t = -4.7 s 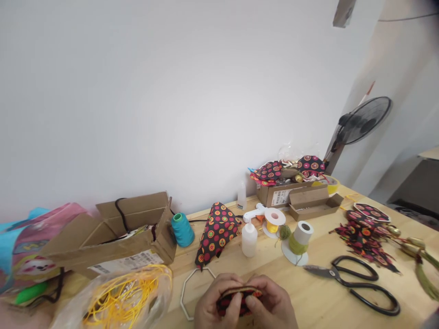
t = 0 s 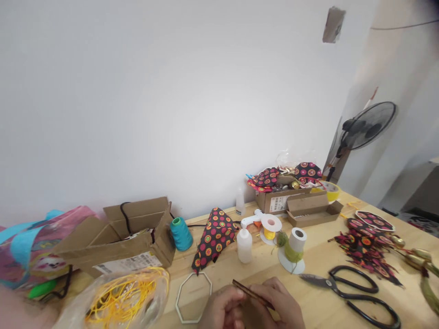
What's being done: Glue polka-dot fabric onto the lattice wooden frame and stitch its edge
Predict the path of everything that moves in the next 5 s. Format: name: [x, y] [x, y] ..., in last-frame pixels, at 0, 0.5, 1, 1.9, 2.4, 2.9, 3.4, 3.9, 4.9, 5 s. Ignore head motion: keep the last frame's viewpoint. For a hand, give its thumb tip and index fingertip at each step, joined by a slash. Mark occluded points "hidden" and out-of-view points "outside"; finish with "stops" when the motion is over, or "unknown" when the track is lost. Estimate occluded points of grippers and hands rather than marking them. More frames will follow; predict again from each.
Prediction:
polka-dot fabric-covered wooden frame: [255, 297] [251, 293] [246, 307] [235, 292] [231, 283] [229, 286] [228, 290] [229, 288] [230, 293] [230, 292]
left hand: [246, 289]/[240, 300] [249, 286]/[242, 297] [238, 296]/[233, 280] [233, 299]/[241, 289] [232, 298]/[241, 288] [229, 300]/[236, 287] [231, 294]/[234, 284] stops
right hand: [253, 297]/[245, 290] [252, 294]/[246, 290] [251, 297]/[247, 292] [245, 290]/[240, 301] [244, 287]/[240, 300] [237, 284]/[237, 293] [236, 279]/[233, 294] [236, 282]/[236, 293] [239, 282]/[241, 297] [239, 281]/[240, 297]

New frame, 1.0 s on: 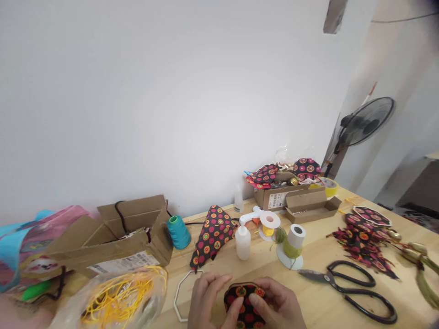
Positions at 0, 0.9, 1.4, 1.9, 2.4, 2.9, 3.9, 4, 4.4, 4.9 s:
polka-dot fabric-covered wooden frame: [245, 305] [233, 290] [230, 281] [227, 285] [226, 288] [228, 286] [228, 291] [228, 290] [228, 285] [227, 289]
left hand: [236, 294]/[232, 278] [231, 297]/[240, 287] [230, 296]/[239, 286] [227, 298]/[234, 285] [229, 292]/[233, 282] stops
right hand: [250, 294]/[246, 289] [244, 288]/[239, 299] [243, 285]/[239, 298] [236, 282]/[235, 291] [235, 278]/[231, 292] [234, 280]/[234, 290] [237, 280]/[240, 295] [237, 279]/[239, 294] [236, 279]/[236, 291] [237, 278]/[241, 292]

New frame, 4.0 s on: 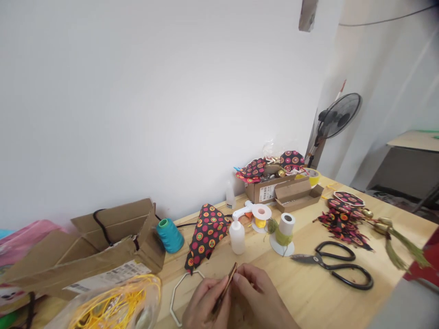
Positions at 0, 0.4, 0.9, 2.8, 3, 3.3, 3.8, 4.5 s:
polka-dot fabric-covered wooden frame: [226, 287] [225, 282] [224, 286] [224, 287] [227, 290] [234, 303] [234, 306] [234, 302]
right hand: [234, 274]/[236, 289] [233, 274]/[234, 286] [234, 273]/[239, 286] [230, 269]/[238, 286] [234, 276]/[234, 285] [238, 277]/[231, 279] [239, 280]/[235, 284] [240, 287]/[238, 287]

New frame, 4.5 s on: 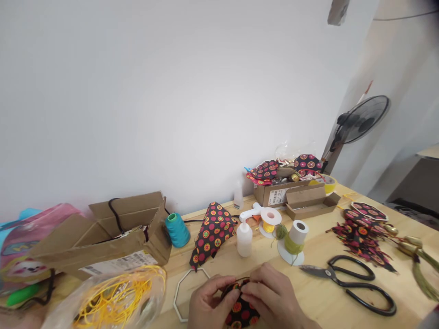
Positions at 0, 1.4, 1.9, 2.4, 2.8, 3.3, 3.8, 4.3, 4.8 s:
polka-dot fabric-covered wooden frame: [239, 305] hidden [173, 293] [196, 298] [223, 300] [227, 294] [227, 297] [182, 291] [216, 304]
right hand: [246, 291]/[244, 291] [301, 270]/[298, 278] [240, 308]/[237, 305] [245, 296]/[236, 301] [256, 274]/[256, 281] [227, 277]/[225, 281] [225, 281]/[220, 281] [241, 298]/[235, 296] [247, 285]/[243, 291]

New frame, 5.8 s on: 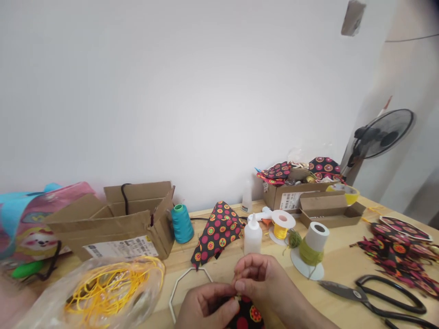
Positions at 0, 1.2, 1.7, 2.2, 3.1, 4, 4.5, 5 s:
polka-dot fabric-covered wooden frame: hidden [241, 313] [236, 313] [225, 312] [224, 320] outside stops
white plastic glue bottle: [252, 238] [252, 238] [252, 238] [252, 238] [244, 247] [237, 259] [235, 259] [234, 262]
short piece of green thread: [237, 289] [237, 282] [235, 282] [240, 280] hidden hidden hidden hidden
right hand: [235, 286]/[237, 274] [235, 272]/[240, 265] [233, 273]/[237, 270] [244, 260]/[249, 276] [248, 229]/[237, 232] [239, 250]/[232, 250] [235, 256]/[230, 256] [231, 261]/[234, 260]

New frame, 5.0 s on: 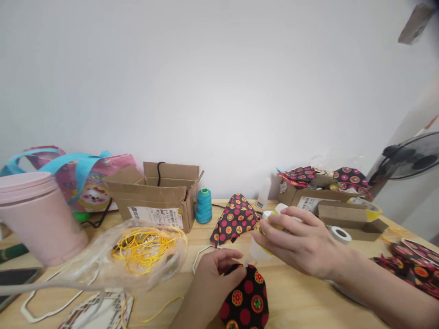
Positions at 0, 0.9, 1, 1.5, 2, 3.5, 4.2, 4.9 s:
polka-dot fabric-covered wooden frame: [246, 298] [246, 298] [245, 298] [245, 298] [245, 296] [230, 282] [243, 291] [249, 295]
white plastic glue bottle: [264, 239] [265, 240] [265, 240] [265, 240] [265, 240] [267, 221] stops
short piece of green thread: hidden hidden hidden hidden hidden hidden [249, 261] [250, 276]
left hand: [247, 268]/[243, 257] [247, 271]/[243, 258] [247, 269]/[243, 258] [246, 270]/[243, 260] [246, 270]/[243, 258] [236, 257]/[229, 238] [245, 277]/[244, 257] [252, 284]/[252, 265]
right hand: [263, 238]/[263, 239] [264, 246]/[264, 250] [263, 248]/[264, 251] [265, 246]/[264, 250] [264, 244]/[263, 246] [259, 265]/[255, 268] [264, 262]/[253, 265] [260, 274]/[252, 276]

